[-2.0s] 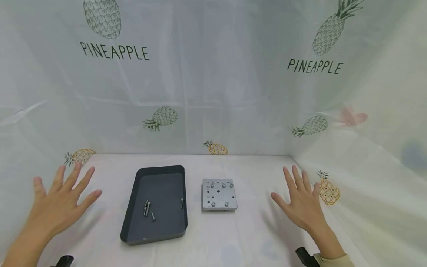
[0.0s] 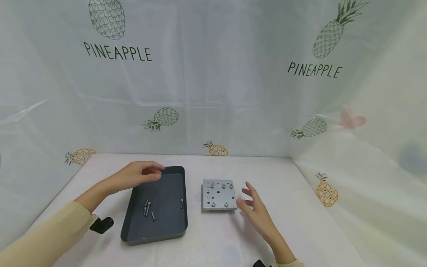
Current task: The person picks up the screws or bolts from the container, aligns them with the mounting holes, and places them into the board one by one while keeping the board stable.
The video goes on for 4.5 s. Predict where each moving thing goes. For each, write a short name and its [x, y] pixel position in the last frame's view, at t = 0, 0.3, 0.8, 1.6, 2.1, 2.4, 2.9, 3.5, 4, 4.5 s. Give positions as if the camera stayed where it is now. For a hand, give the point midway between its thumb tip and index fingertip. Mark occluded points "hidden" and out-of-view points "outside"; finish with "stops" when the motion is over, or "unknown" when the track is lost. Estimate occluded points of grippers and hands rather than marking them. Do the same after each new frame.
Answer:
silver screw: [182, 203] [182, 203] [182, 203] [182, 203] [182, 203] [181, 204] [181, 205] [181, 200] [183, 186] [203, 173]
left hand: [161, 174] [171, 178] [178, 186] [178, 199] [180, 203] [181, 205] [181, 204] [181, 199] [182, 185] [204, 173]
right hand: [243, 193] [239, 197] [236, 200] stops

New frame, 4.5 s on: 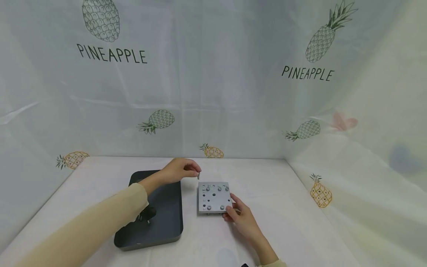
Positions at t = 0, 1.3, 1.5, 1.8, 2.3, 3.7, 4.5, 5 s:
silver screw: [198, 176] [224, 184] stops
left hand: [199, 176] [226, 183] [226, 183] [226, 184] [221, 182] [145, 208] [141, 213] [143, 210]

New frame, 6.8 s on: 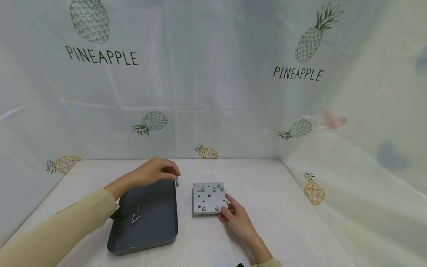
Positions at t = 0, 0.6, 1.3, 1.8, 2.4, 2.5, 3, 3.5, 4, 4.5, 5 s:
long silver bolt: [177, 180] [199, 176] [207, 181] [209, 183] [208, 182] [208, 182] [209, 184] stops
left hand: [177, 180] [201, 176] [210, 181] [213, 182] [212, 182] [212, 183] [211, 187] [210, 188] [189, 180] [151, 197] [136, 213]

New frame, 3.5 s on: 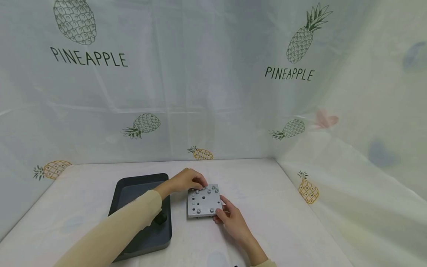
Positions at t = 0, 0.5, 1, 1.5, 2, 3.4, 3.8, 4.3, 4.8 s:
short silver screw: [129, 214] [129, 214] [129, 214] [129, 214] [129, 215] [148, 195] [158, 188] [173, 183] [187, 185]
left hand: [205, 190] [182, 183] [144, 201] [129, 218] [128, 222] [147, 195] [158, 189] [172, 184] [187, 185]

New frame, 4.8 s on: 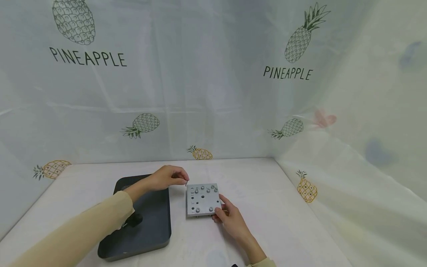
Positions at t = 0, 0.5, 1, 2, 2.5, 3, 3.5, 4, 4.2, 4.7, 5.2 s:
left hand: [186, 184] [189, 183] [192, 186] [192, 189] [181, 187] [145, 202] [129, 221] [124, 231] [130, 228] [132, 225] [133, 222]

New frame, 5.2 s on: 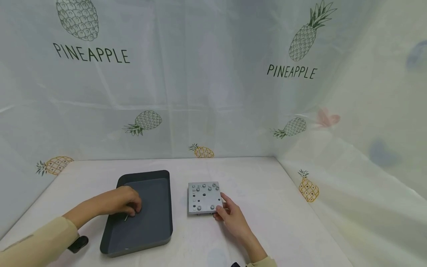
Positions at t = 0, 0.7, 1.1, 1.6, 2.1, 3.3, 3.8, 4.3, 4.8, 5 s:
silver screw: hidden hidden [143, 203] [158, 193] [179, 189] [195, 193] stops
left hand: [134, 219] [133, 213] [141, 206] [158, 195] [180, 189] [194, 196] [195, 197] [181, 199] [145, 211] [135, 214]

